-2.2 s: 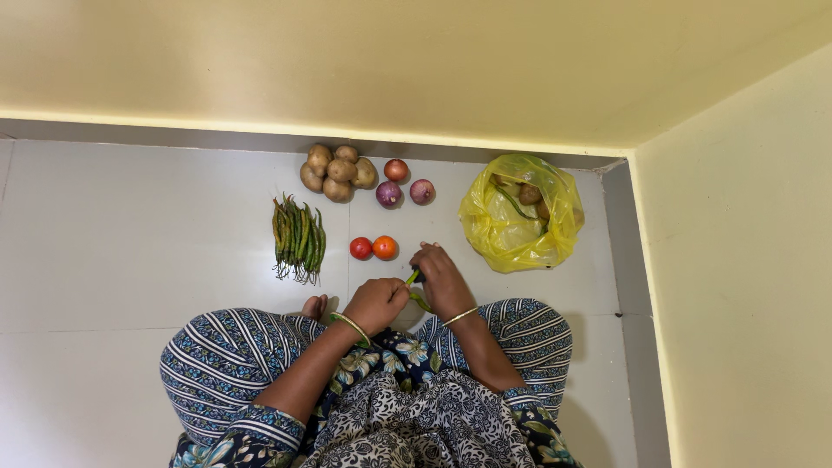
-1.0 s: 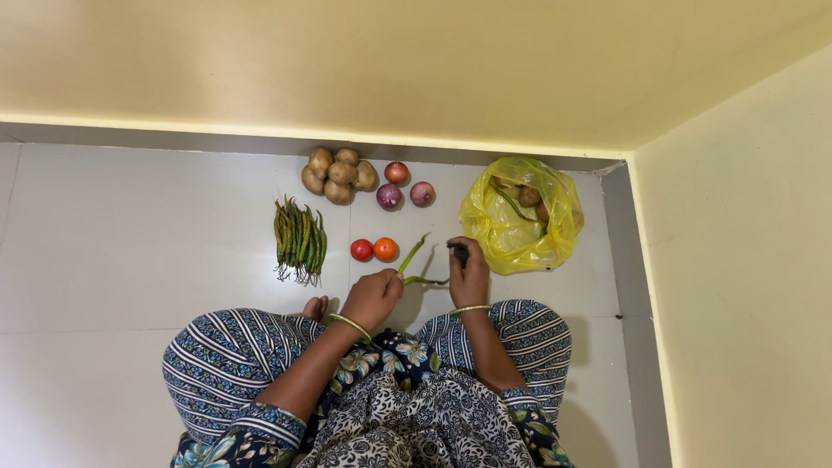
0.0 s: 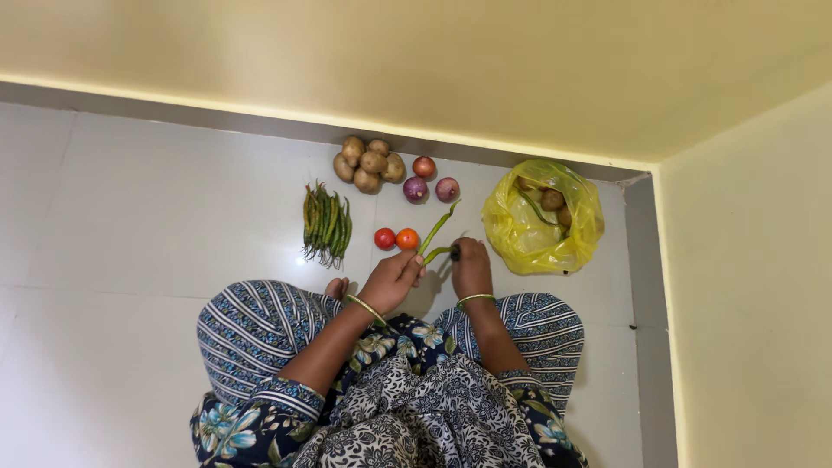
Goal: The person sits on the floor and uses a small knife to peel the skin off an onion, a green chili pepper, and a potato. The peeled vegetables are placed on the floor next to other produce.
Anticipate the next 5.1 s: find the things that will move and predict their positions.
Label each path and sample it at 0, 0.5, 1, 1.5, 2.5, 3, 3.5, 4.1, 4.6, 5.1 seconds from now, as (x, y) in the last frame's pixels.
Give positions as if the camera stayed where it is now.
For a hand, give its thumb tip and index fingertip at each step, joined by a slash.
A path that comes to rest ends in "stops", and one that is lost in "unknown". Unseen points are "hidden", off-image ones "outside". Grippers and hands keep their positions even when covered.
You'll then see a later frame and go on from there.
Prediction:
pair of green chili peppers: (435, 239) (399, 185) (311, 167) (318, 195) (321, 209) hidden hidden hidden hidden hidden
small black knife: (455, 252) (460, 253) (457, 257) (454, 257) (452, 255) (454, 255) (532, 227) (544, 207) (533, 231) (542, 237)
left hand: (419, 259)/(419, 272) (391, 219)/(398, 221) (318, 194)/(315, 201) (320, 220)/(314, 224) (321, 236)/(319, 240) (325, 229)/(304, 223) (325, 217)/(310, 211) (327, 214)/(315, 204) (328, 214)/(318, 204) (352, 234)/(344, 220)
right hand: (458, 256)/(455, 247) (459, 255)/(460, 250) (456, 263)/(456, 253) (454, 264)/(452, 255) (451, 260)/(450, 249) (453, 258)/(453, 247) (531, 230)/(531, 214) (548, 211)/(544, 203) (527, 232)/(544, 225) (520, 233)/(541, 232)

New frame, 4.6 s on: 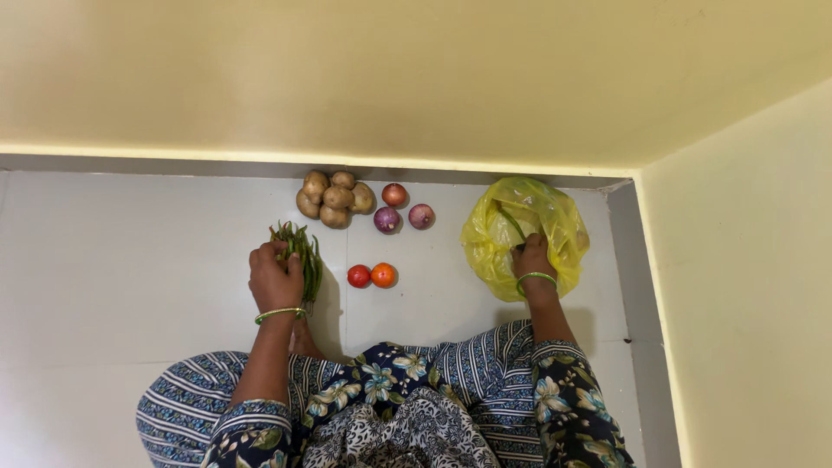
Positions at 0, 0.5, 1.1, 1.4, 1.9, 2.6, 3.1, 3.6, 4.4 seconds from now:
small black knife: (519, 248) (527, 259) (422, 323) (426, 316) (419, 305) (416, 305) (412, 312) (422, 306) (417, 312)
small brown potato: hidden hidden (402, 323) (408, 327) (405, 312) (405, 316) (393, 302) (404, 314) (394, 309)
left hand: (294, 257)/(282, 247) (321, 280)/(310, 266) (409, 325)/(410, 316) (411, 335)/(411, 313) (403, 325)/(400, 297) (403, 326)/(402, 302) (394, 316)/(392, 287) (404, 324)/(404, 298) (401, 323)/(399, 298)
right hand: (512, 251)/(529, 241) (503, 256)/(526, 253) (411, 323)/(411, 310) (422, 309)/(408, 303) (424, 304)/(410, 296) (420, 305)/(408, 295) (413, 312)/(408, 294) (420, 304)/(416, 296) (409, 316)/(410, 307)

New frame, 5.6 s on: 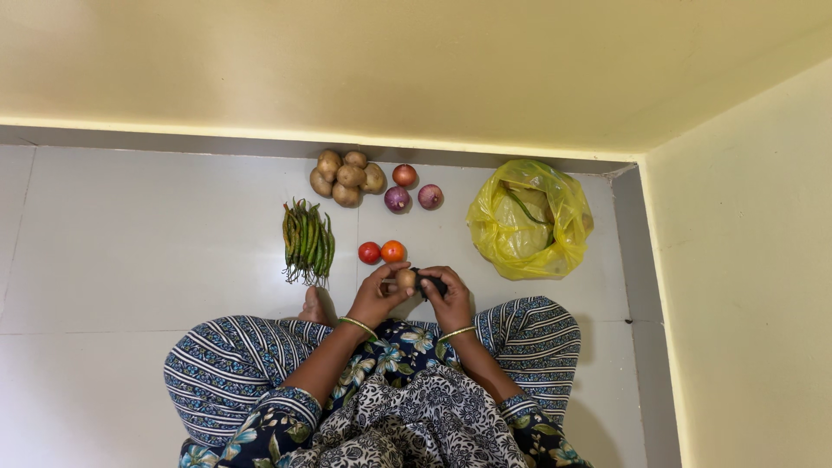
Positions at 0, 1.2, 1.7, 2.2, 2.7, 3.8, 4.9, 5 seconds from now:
small brown potato: (406, 279) (410, 280) (415, 280) (406, 277) (417, 281) (417, 286) stops
left hand: (412, 293)/(409, 266) (414, 299)/(414, 264) (414, 298)/(413, 264) (413, 295)/(406, 263) (418, 298)/(415, 268) (421, 306)/(420, 273) stops

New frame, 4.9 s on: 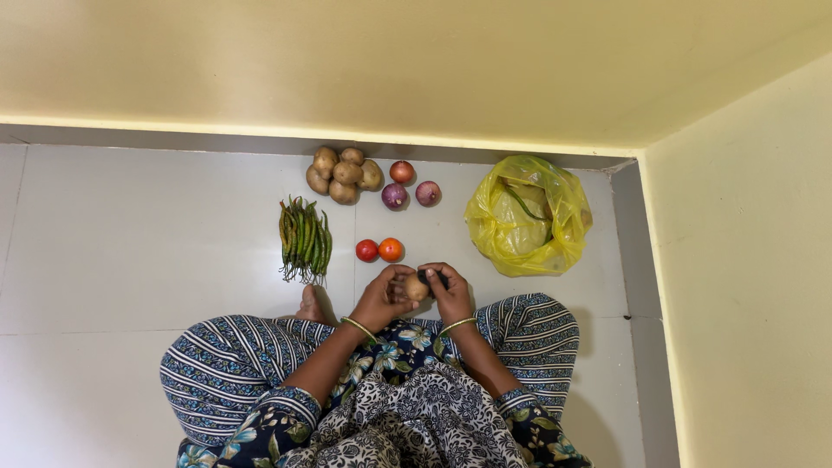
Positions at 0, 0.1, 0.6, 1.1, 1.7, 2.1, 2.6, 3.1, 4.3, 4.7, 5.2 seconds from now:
small black knife: (430, 277) (432, 278) (430, 278) (431, 279) (432, 278) (419, 281) (427, 282) (421, 278) (433, 286) (436, 290) (408, 286)
small brown potato: (415, 287) (418, 287) (413, 275) (405, 277) (413, 283) (399, 272) (409, 283) (406, 285) (423, 290) (423, 295) (395, 286)
left hand: (418, 307)/(413, 274) (418, 309)/(415, 276) (414, 295)/(408, 263) (414, 296)/(406, 262) (418, 302)/(414, 269) (408, 285)/(390, 261) (416, 299)/(411, 269) (412, 305)/(402, 273) (398, 346)/(395, 340) (412, 306)/(409, 285) (413, 301)/(394, 271)
right hand: (428, 271)/(421, 272) (431, 269)/(421, 271) (429, 270)/(423, 267) (422, 277)/(422, 271) (427, 270)/(424, 269) (423, 274)/(417, 269) (426, 277)/(420, 269) (420, 284)/(416, 274) (423, 290)/(429, 276) (425, 296)/(433, 278) (417, 296)/(409, 279)

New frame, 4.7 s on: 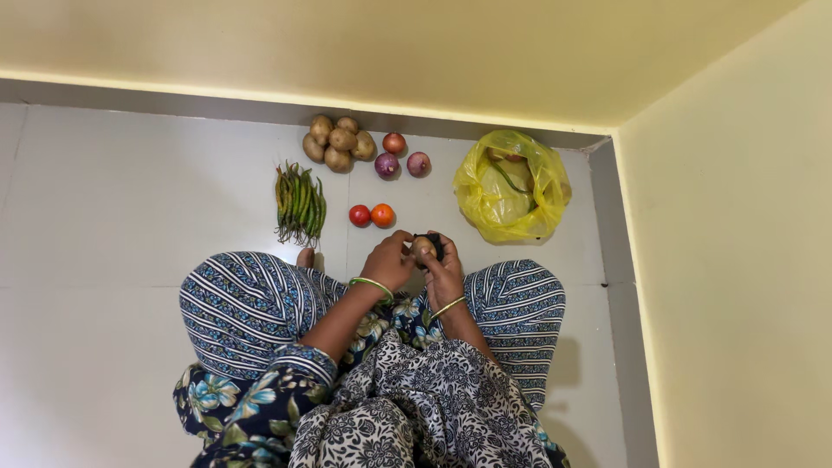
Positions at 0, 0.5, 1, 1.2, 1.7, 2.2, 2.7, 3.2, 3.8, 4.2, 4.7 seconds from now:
small black knife: (434, 243) (409, 238) (409, 240) (414, 232) (410, 231) (416, 236) (409, 236) (413, 235) (418, 239) (420, 241) (409, 234)
small brown potato: (422, 248) (396, 239) (409, 250) (416, 246) (400, 234) (410, 241) (394, 234) (404, 235) (397, 231) (410, 244) (395, 231)
left hand: (412, 258)/(408, 240) (413, 252)/(395, 226) (419, 263)/(409, 233) (424, 262)/(411, 234) (410, 247)/(397, 223) (414, 258)/(407, 229) (402, 249)/(393, 219) (410, 252)/(401, 223) (405, 245)/(395, 218) (416, 261)/(409, 232) (402, 244)/(389, 223)
right hand: (424, 248)/(432, 233) (417, 247)/(410, 231) (420, 237)/(412, 230) (428, 231)/(416, 228) (415, 240)/(413, 232) (424, 231)/(415, 231) (407, 243)/(408, 236) (420, 232)/(412, 231) (417, 235)/(413, 234) (423, 231)/(415, 231) (415, 230)/(406, 216)

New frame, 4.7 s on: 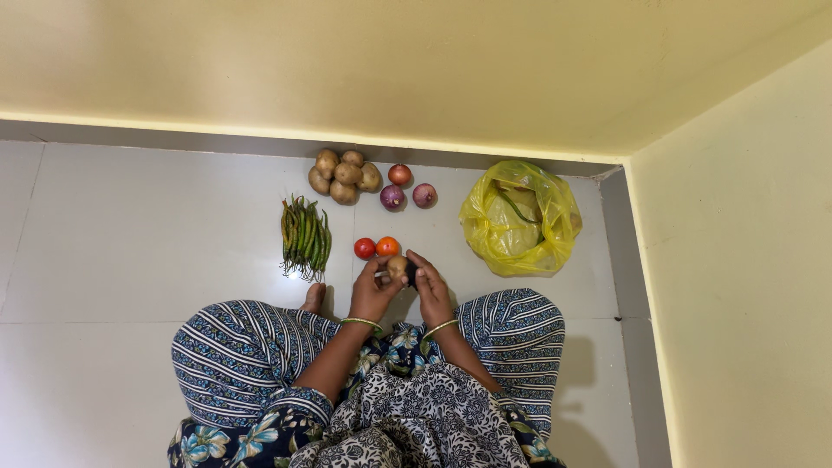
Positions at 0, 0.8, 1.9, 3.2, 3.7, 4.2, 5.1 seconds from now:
small black knife: (411, 272) (420, 282) (420, 268) (421, 268) (420, 275) (432, 283) (435, 282)
small brown potato: (398, 266) (410, 269) (411, 280) (416, 285) (403, 264) (410, 275) (414, 274)
left hand: (405, 281)/(392, 258) (410, 284)/(404, 259) (416, 297)/(411, 267) (419, 301)/(415, 272) (410, 278)/(393, 256) (417, 289)/(405, 265) (420, 289)/(408, 262)
right hand: (418, 268)/(408, 253) (429, 266)/(419, 256) (425, 264)/(417, 258) (429, 263)/(420, 259) (423, 270)/(421, 261) (421, 278)/(421, 269) (426, 278)/(428, 267)

